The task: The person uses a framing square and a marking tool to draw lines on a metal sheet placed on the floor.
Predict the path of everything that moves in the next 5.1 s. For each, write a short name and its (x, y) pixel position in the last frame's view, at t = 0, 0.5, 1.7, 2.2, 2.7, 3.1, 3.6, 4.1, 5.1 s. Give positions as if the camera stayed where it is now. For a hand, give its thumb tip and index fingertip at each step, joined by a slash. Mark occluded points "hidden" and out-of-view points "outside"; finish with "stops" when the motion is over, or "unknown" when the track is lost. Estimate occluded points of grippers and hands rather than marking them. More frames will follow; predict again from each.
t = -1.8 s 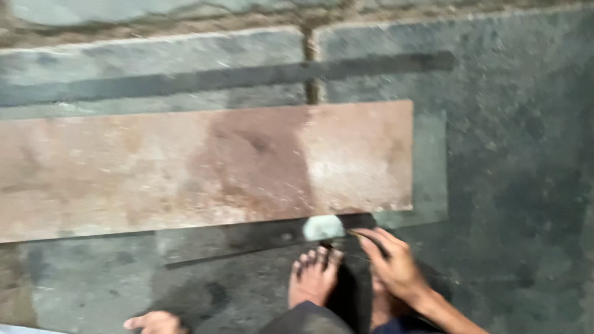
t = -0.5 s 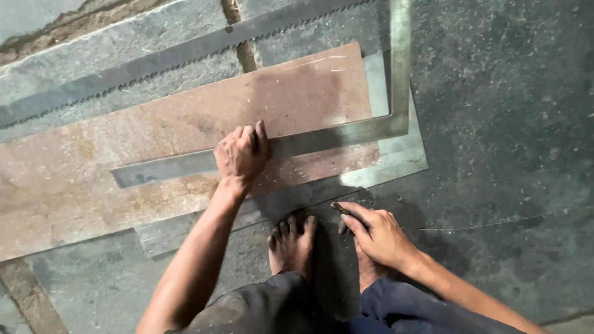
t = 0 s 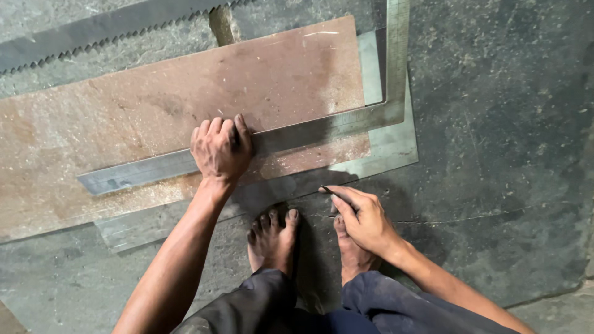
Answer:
steel L-shaped framing square: (283, 139) (285, 138) (282, 120) (260, 59) (260, 58) (259, 55) (260, 57) outside (337, 118)
small chalk marking tool: (323, 189) (361, 155) (358, 233) (349, 189) (347, 126) (347, 49) hidden hidden hidden
left hand: (239, 117)/(233, 134) (241, 116)/(234, 135) (223, 98)/(221, 123) (213, 27)/(209, 53) (211, 25)/(207, 53) (209, 22)/(206, 51) (210, 30)/(205, 51) outside (295, 13)/outside
right hand: (335, 196)/(325, 184) (365, 162)/(367, 149) (362, 235)/(363, 228) (357, 193)/(356, 187) (357, 131)/(354, 123) (350, 57)/(352, 45) (343, 99)/(348, 91) (383, 175)/(386, 159) (360, 263)/(385, 267)

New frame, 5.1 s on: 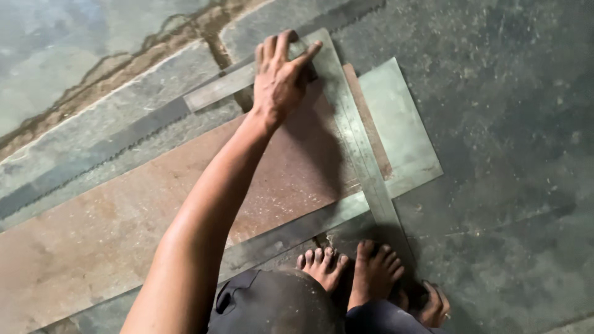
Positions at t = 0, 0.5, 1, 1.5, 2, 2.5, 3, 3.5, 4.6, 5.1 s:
steel L-shaped framing square: (357, 148) (362, 149) (361, 144) (360, 144) (357, 147) (357, 139) (359, 141) (489, 124) (242, 127) (228, 129)
small chalk marking tool: hidden hidden hidden hidden hidden (365, 124) (397, 198) hidden hidden hidden
left hand: (304, 75)/(319, 45) (306, 80)/(321, 45) (314, 79)/(320, 43) (299, 75)/(320, 45) (305, 84)/(316, 46) (331, 105)/(312, 55) (328, 104)/(307, 44) (484, 58)/outside (195, 161)/(190, 134) (168, 151)/(156, 145)
right hand: (410, 283)/(438, 284) (417, 278)/(441, 278) (421, 288)/(441, 287) (423, 292)/(438, 287) (437, 257)/(440, 243) (375, 143)/(363, 117) (404, 216)/(391, 190) (463, 192)/(447, 217) (292, 114)/(298, 82) (293, 113)/(297, 82)

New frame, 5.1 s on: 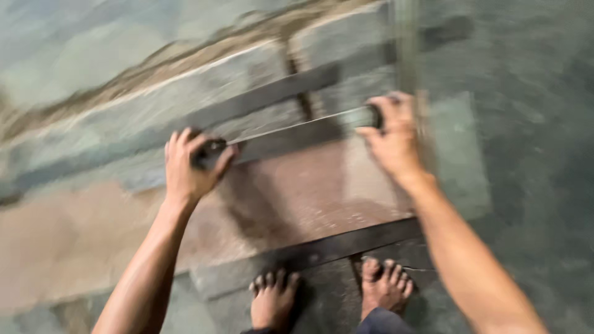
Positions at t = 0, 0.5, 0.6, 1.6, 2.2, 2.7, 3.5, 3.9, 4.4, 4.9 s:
steel L-shaped framing square: (292, 138) (277, 142) (275, 146) (204, 164) (193, 164) (195, 163) (189, 165) (195, 162) (219, 165) (169, 172)
left hand: (228, 151)/(217, 143) (118, 152)/(121, 166) (119, 154)/(123, 169) (112, 153)/(124, 164) (115, 152)/(123, 164) (115, 152)/(124, 166) (113, 151)/(123, 164) (117, 150)/(128, 163) (121, 154)/(130, 169) (62, 171)/(75, 187)
right hand: (358, 131)/(372, 102) (388, 121)/(400, 121) (382, 132)/(390, 128) (178, 196)/(180, 185) (167, 193)/(167, 186) (170, 193)/(171, 185) (168, 193)/(169, 185) (175, 188)/(179, 183) (203, 211)/(222, 185) (231, 165)/(235, 141)

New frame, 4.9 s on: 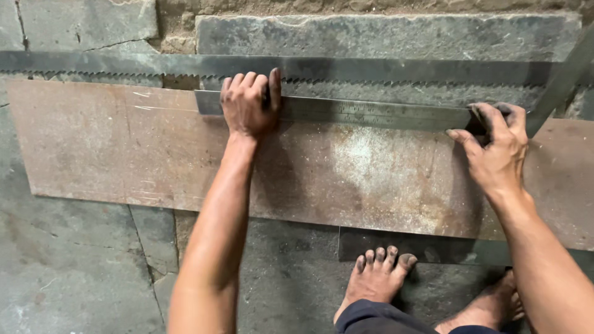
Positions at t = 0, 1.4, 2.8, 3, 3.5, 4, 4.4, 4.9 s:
steel L-shaped framing square: (390, 115) (384, 112) (420, 187) (454, 211) (507, 213) (503, 206) (495, 212) (476, 213)
small chalk marking tool: hidden (363, 128) outside outside hidden hidden hidden hidden
left hand: (270, 70)/(262, 93) (261, 62)/(258, 86) (303, 146)/(297, 158) (359, 165)/(345, 184) (395, 171)/(380, 185) (395, 170)/(383, 181) (380, 179)/(364, 172) (322, 203)/(323, 189)
right hand: (452, 132)/(478, 108) (364, 137)/(368, 131) outside/(579, 328) (568, 326)/(567, 306) (551, 227)/(587, 210) (539, 220)/(568, 204) (547, 227)/(582, 208) (558, 229)/(591, 217)

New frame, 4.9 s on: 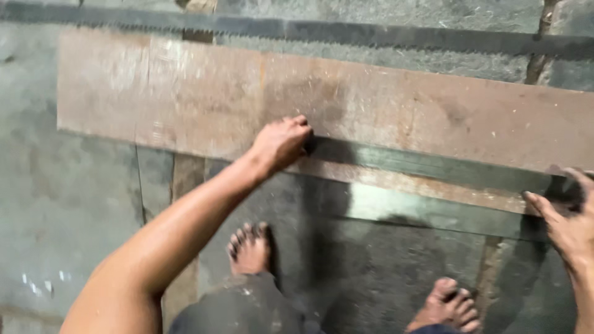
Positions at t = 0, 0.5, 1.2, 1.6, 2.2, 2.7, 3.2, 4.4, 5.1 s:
steel L-shaped framing square: (445, 169) (443, 161) (425, 157) (418, 154) (369, 149) (337, 145) (339, 144) (338, 143) (439, 137)
small chalk marking tool: hidden hidden (338, 162) (343, 163) (467, 172) (394, 166) (331, 161) (320, 155) (336, 225)
left hand: (301, 151)/(303, 139) (302, 137)/(304, 139) (298, 133)/(299, 135) (298, 132)/(301, 134) (238, 128)/(227, 124) (239, 140)/(236, 120) (240, 138)/(238, 121) (239, 139)/(237, 121) (264, 174)/(262, 149)
right hand: (531, 197)/(562, 184) (327, 255)/(331, 234) (339, 167)/(343, 160) (343, 172)/(347, 167) (405, 173)/(436, 147) (375, 165)/(393, 145) (331, 170)/(335, 160) (320, 163)/(323, 155) (336, 229)/(336, 222)

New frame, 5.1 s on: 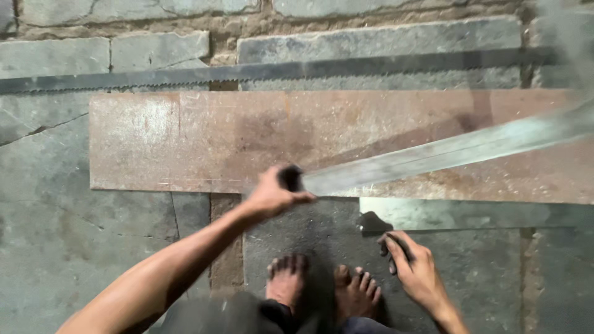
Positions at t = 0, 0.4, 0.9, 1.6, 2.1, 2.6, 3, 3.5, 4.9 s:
steel L-shaped framing square: (473, 144) (404, 128) (352, 178) (346, 162) (346, 160) (344, 155) (345, 155) (345, 154) (351, 161)
small chalk marking tool: (383, 238) (441, 269) (406, 304) outside outside outside outside hidden hidden
left hand: (312, 200)/(301, 177) (424, 182)/(416, 175) (290, 108)/(313, 95) (324, 83)/(348, 66) (325, 82)/(350, 65) (328, 77)/(351, 64) (324, 69)/(349, 67) (321, 74)/(348, 64) (319, 63)/(354, 56)
right hand: (386, 242)/(381, 237) (399, 270)/(421, 251) (391, 299)/(424, 297) (332, 284)/(346, 288) (322, 257)/(330, 268) (315, 259)/(324, 266) (332, 300)/(353, 300) (368, 283)/(388, 275) (336, 302)/(347, 299)

